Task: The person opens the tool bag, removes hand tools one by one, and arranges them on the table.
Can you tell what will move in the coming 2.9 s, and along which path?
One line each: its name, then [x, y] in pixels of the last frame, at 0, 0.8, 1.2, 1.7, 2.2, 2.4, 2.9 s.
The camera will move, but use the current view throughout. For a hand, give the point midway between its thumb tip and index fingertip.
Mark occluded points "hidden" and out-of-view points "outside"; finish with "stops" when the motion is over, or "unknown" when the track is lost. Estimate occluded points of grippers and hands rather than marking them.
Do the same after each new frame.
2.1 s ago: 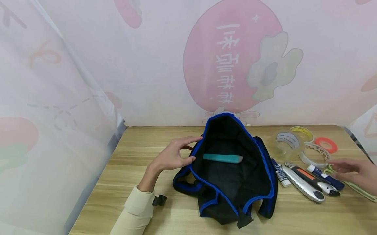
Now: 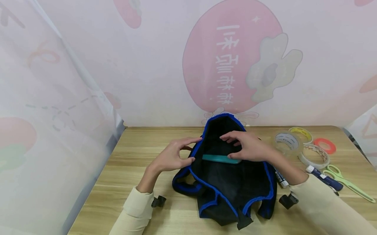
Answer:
teal plastic blade case: [221, 159] [221, 159] [221, 161] [222, 161] [232, 154] [244, 151] [272, 152]
right hand: [217, 146] [209, 155] [210, 159] [210, 159] [223, 154] [234, 152] [260, 152]

